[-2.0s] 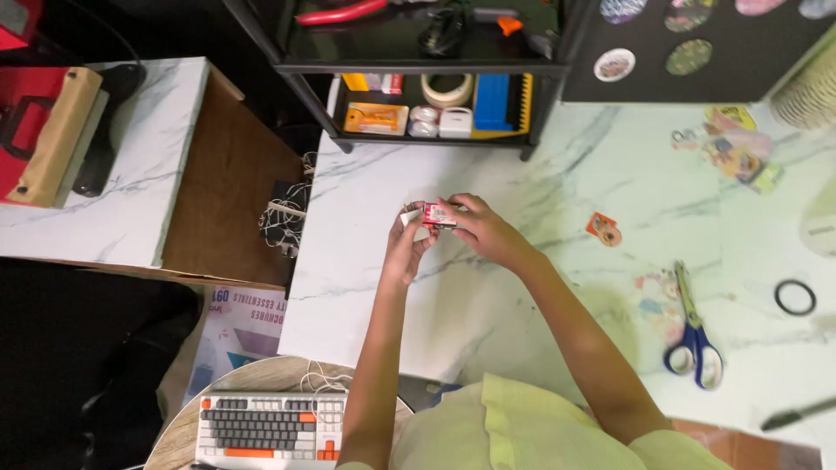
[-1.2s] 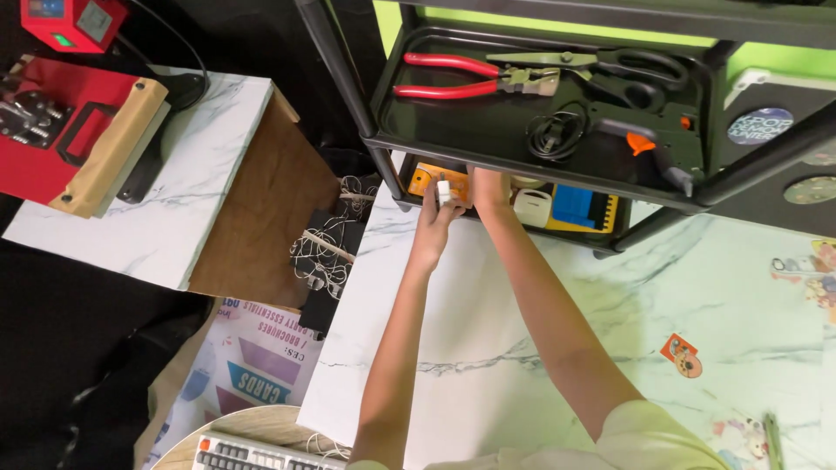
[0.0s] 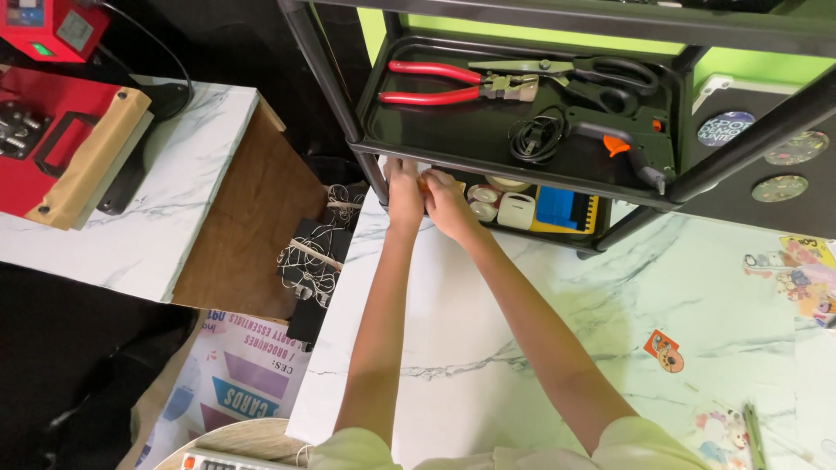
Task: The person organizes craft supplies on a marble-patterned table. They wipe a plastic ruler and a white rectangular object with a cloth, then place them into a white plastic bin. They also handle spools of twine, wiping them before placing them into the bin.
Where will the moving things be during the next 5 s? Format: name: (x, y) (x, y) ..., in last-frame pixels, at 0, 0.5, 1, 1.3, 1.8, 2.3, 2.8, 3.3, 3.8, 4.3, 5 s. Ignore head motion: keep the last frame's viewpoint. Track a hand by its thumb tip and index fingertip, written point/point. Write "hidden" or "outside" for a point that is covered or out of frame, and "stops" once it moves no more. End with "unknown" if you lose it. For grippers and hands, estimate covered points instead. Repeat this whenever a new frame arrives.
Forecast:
small white box: (396, 164) (413, 163) (415, 130) stops
black pen: outside outside outside outside outside outside outside (823, 464) (740, 384) (555, 277) (469, 235)
orange loop-handled tool: hidden hidden hidden outside outside outside outside outside (750, 412) (578, 307) (485, 244)
left hand: (418, 174)/(414, 149) (419, 191)/(417, 166) (470, 267)/(472, 242) (580, 335)/(594, 306) outside/(818, 453) outside outside outside (743, 397)/(768, 393) (562, 292)/(563, 272) (468, 248)/(470, 235)
right hand: (428, 193)/(424, 173) (440, 197)/(422, 182) (486, 271)/(478, 245) (598, 341)/(603, 311) outside/(830, 458) outside outside outside (764, 431)/(767, 420) (594, 322)/(589, 312) (497, 255)/(496, 240)

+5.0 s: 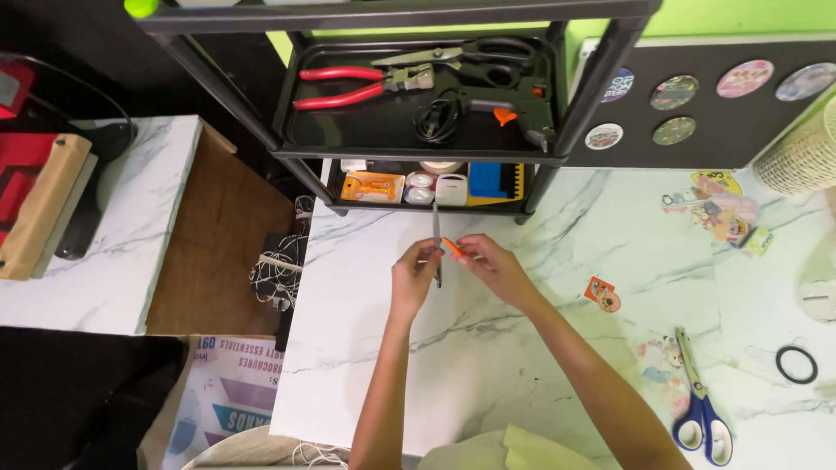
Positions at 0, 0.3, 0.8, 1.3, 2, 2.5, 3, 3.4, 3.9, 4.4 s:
black pen: (436, 242) (400, 209) (370, 175) (393, 196) (562, 277) outside outside outside outside outside
orange loop-handled tool: (453, 248) (429, 212) (403, 171) (410, 144) (410, 144) (410, 144) (410, 144) (410, 144) hidden hidden
left hand: (436, 255)/(436, 241) (404, 207)/(410, 214) (379, 171)/(380, 168) (392, 206)/(388, 195) (555, 267)/(561, 254) (723, 364)/(738, 351) outside outside outside outside
right hand: (462, 257)/(460, 243) (424, 219)/(423, 205) (411, 166)/(409, 155) (416, 199)/(408, 190) (556, 288)/(562, 266) (804, 376)/(827, 357) outside outside outside outside

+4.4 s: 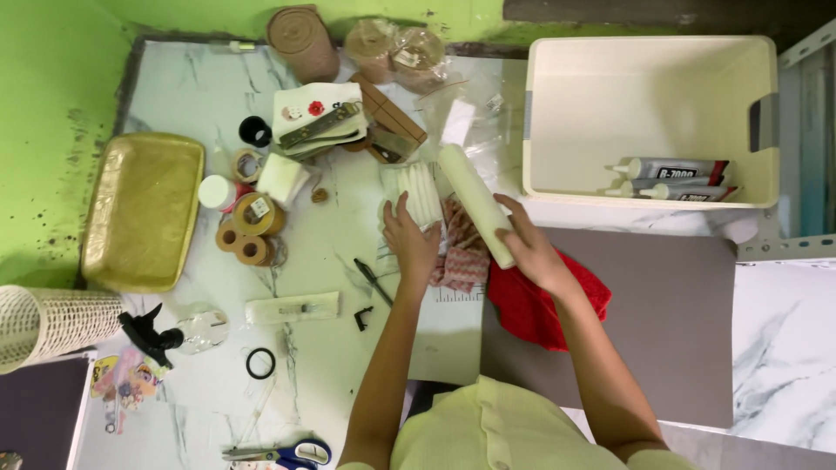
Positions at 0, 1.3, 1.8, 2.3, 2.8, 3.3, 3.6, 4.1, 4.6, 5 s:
labeled pack of white sticks: (418, 195) (604, 106) (576, 127) (572, 138) stops
long narrow pack of white sticks: (475, 205) (627, 102) (592, 127) (585, 130) stops
pink patterned cloth: (461, 253) (461, 253) (461, 253) (461, 253) (438, 267) (417, 277) (437, 277) (546, 245) (525, 246) (461, 219)
clear plastic ruler: (457, 290) (457, 290) (457, 290) (457, 290) (457, 290) (457, 290) (457, 290) (457, 290) (446, 217) (432, 201)
left hand: (438, 225)/(402, 193) (599, 140)/(591, 92) (575, 172)/(571, 166) (496, 213)/(499, 190) (441, 281)/(428, 249) (376, 276)/(377, 262) (392, 245)/(395, 240) (484, 285)/(458, 235) (457, 252)/(455, 234) (418, 238)/(459, 222)
right hand: (499, 232)/(498, 195) (606, 137)/(625, 111) (593, 167)/(603, 149) (510, 208)/(514, 173) (445, 270)/(436, 251) (453, 247)/(456, 257) (470, 289)/(458, 278) (590, 280)/(569, 212) (535, 254)/(533, 233) (443, 251)/(441, 244)

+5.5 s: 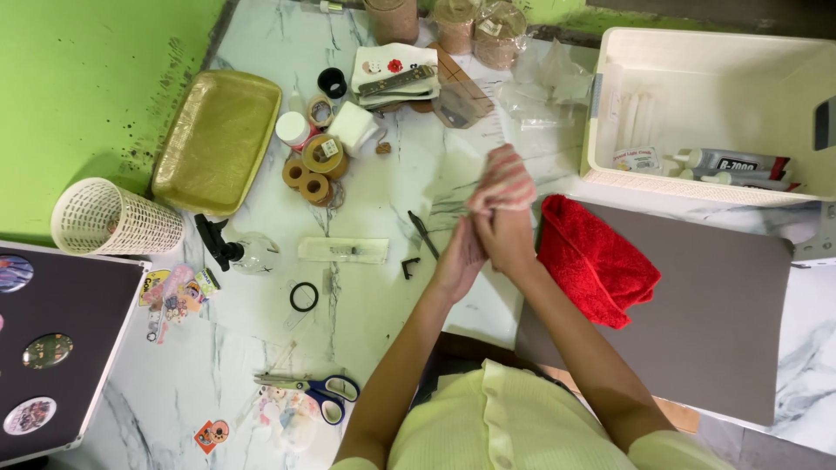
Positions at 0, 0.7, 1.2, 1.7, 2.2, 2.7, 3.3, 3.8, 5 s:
pink patterned cloth: (503, 183) (484, 200) (465, 185) (494, 181) (494, 195) (463, 192) (471, 238) (507, 252) (494, 271)
clear plastic ruler: (487, 146) (471, 245) (469, 267) (460, 258) (452, 231) (463, 233) (440, 201) (484, 188) (705, 44)
left hand: (458, 217)/(485, 208) (444, 197)/(478, 177) (453, 202)/(489, 196) (477, 215)/(491, 212) (414, 182)/(442, 155) (416, 184)/(457, 156) (409, 168)/(426, 147) (485, 145)/(468, 128) (693, 43)/(729, 24)
right hand: (478, 212)/(479, 198) (463, 230)/(463, 193) (452, 215)/(445, 192) (514, 137)/(496, 136) (510, 203)/(482, 176) (443, 221)/(439, 189) (457, 255)/(474, 216) (496, 246)/(501, 233) (684, 108)/(685, 101)

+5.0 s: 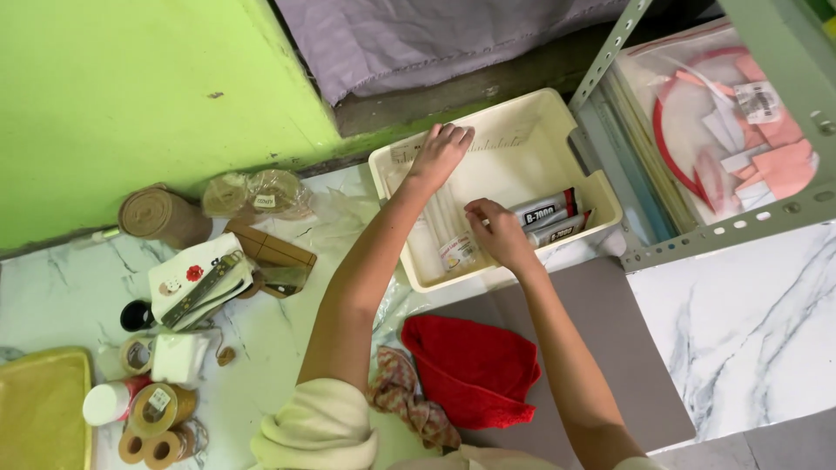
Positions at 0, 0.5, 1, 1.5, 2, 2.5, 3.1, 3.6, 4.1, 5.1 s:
pink patterned cloth: (409, 398) (409, 398) (409, 398) (409, 398) (417, 393) (366, 426) outside outside outside outside
clear plastic ruler: (464, 145) (462, 149) (462, 141) (445, 176) stops
red towel: (472, 369) (472, 369) (472, 369) (472, 369) (471, 395) (430, 412) outside stops
left hand: (455, 148)/(470, 128) (421, 159)/(435, 151) (417, 179)/(428, 171) (392, 303)/(395, 294) outside/(422, 430) outside/(336, 442) outside outside outside outside
right hand: (471, 216)/(469, 208) (468, 209)/(467, 202) (450, 185)/(443, 168) (431, 291)/(421, 269) (458, 414)/(430, 376) (397, 452)/(372, 408) outside outside (352, 458)/(359, 448) outside

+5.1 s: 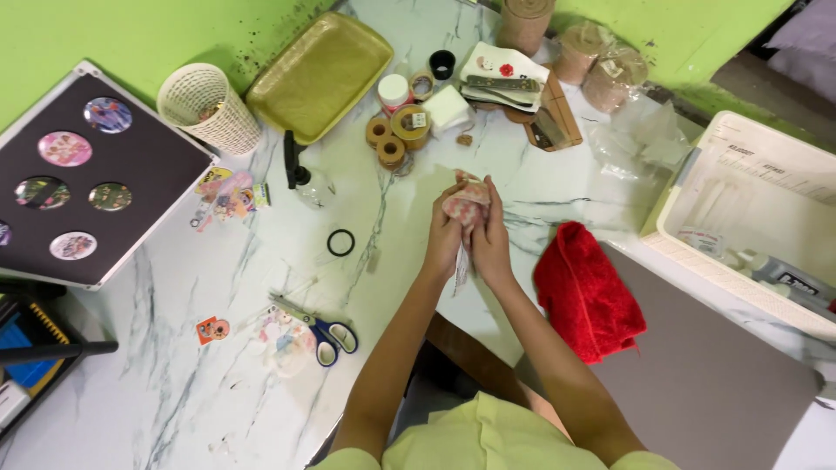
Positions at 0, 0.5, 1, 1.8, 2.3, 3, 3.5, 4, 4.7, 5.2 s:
pink patterned cloth: (466, 200) (512, 223) (498, 207) (487, 242) (494, 245) (528, 254) stops
syringe in white rectangular packet: (462, 255) (476, 227) (483, 271) (480, 202) (482, 188) (580, 228) (801, 277) (821, 292) (833, 298) (833, 298)
left hand: (460, 213)/(460, 189) (471, 191)/(471, 180) (495, 233)/(507, 234) (470, 191)/(488, 184) (475, 180)/(492, 169) (549, 167)/(562, 171) (745, 238)/(755, 228) (784, 262)/(801, 255) (752, 259)/(768, 246) (513, 259)/(523, 238)
right hand: (477, 217)/(487, 179) (516, 222)/(501, 211) (491, 209)/(497, 196) (482, 266)/(491, 220) (500, 261)/(494, 216) (598, 259)/(598, 246) outside outside (764, 267)/(779, 246) (516, 289)/(525, 253)

